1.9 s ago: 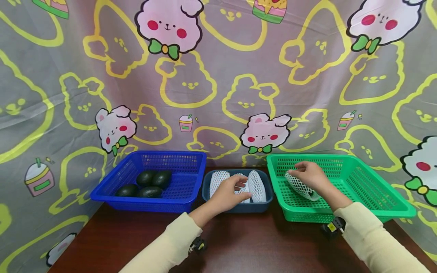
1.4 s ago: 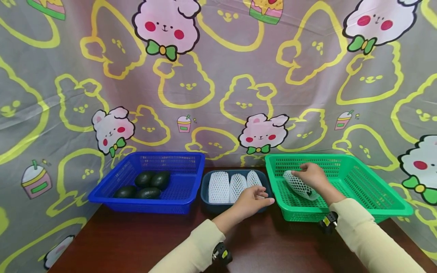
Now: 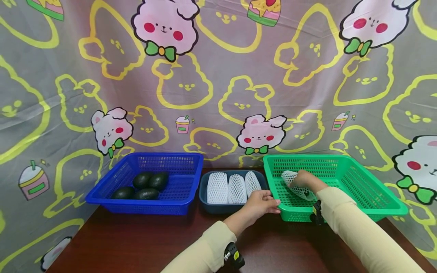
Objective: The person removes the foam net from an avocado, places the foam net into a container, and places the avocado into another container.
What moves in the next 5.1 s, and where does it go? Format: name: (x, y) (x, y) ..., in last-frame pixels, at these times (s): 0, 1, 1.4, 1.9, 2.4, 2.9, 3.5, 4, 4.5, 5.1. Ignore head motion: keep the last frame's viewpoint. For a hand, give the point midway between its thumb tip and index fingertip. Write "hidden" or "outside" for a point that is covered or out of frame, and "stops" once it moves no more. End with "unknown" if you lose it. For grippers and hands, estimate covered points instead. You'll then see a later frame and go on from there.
white foam net sleeve: (298, 187) (297, 188) (296, 188) (296, 184) (298, 180) (295, 179) (282, 183) (264, 194) (249, 210) (240, 225)
dark green avocado: (298, 187) (298, 189) (297, 189) (297, 185) (298, 181) (295, 181) (283, 184) (264, 194) (250, 211) (239, 225)
left hand: (281, 200) (281, 201) (281, 200) (280, 200) (279, 199) (270, 202) (253, 205) (236, 207) (224, 216) (215, 222)
right hand: (296, 182) (297, 187) (295, 186) (296, 183) (298, 179) (295, 177) (282, 179) (263, 192) (248, 211) (239, 225)

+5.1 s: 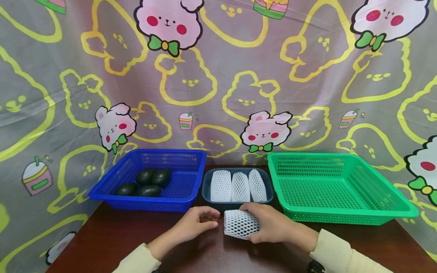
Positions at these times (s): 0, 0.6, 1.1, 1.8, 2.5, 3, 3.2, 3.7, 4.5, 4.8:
dark green avocado: (242, 224) (240, 226) (240, 226) (241, 227) (241, 225) (241, 226) (240, 226) (235, 226) (226, 223) (226, 223)
left hand: (218, 220) (218, 223) (224, 219) (228, 224) (233, 226) (235, 229) (235, 228) (233, 229) (223, 223) (224, 224)
right hand: (242, 224) (240, 225) (240, 225) (245, 224) (250, 229) (250, 229) (250, 229) (251, 230) (252, 228) (246, 226)

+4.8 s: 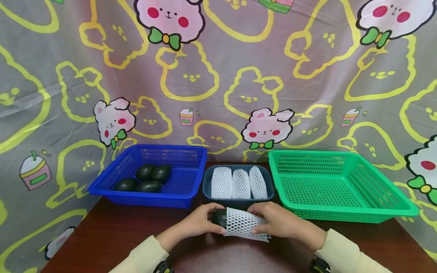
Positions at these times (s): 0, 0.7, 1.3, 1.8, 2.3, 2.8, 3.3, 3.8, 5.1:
white foam net sleeve: (247, 224) (251, 221) (260, 211) (252, 184) (245, 175) (242, 180) (244, 179) (243, 180) (247, 179)
dark green avocado: (227, 220) (219, 220) (215, 216) (214, 217) (213, 218) (214, 218) (214, 218) (214, 218) (199, 196)
left hand: (225, 221) (220, 220) (213, 217) (212, 218) (212, 219) (212, 219) (212, 219) (212, 218) (196, 197)
right hand: (247, 224) (252, 223) (264, 208) (257, 185) (248, 175) (247, 180) (252, 178) (250, 177) (223, 182)

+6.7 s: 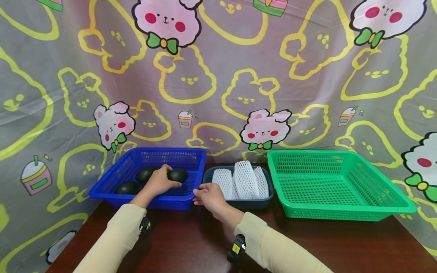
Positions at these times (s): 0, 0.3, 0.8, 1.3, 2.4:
left hand: (175, 177) (178, 180) (179, 185) (178, 187) (179, 178)
right hand: (194, 189) (194, 189) (194, 189) (194, 189) (207, 181)

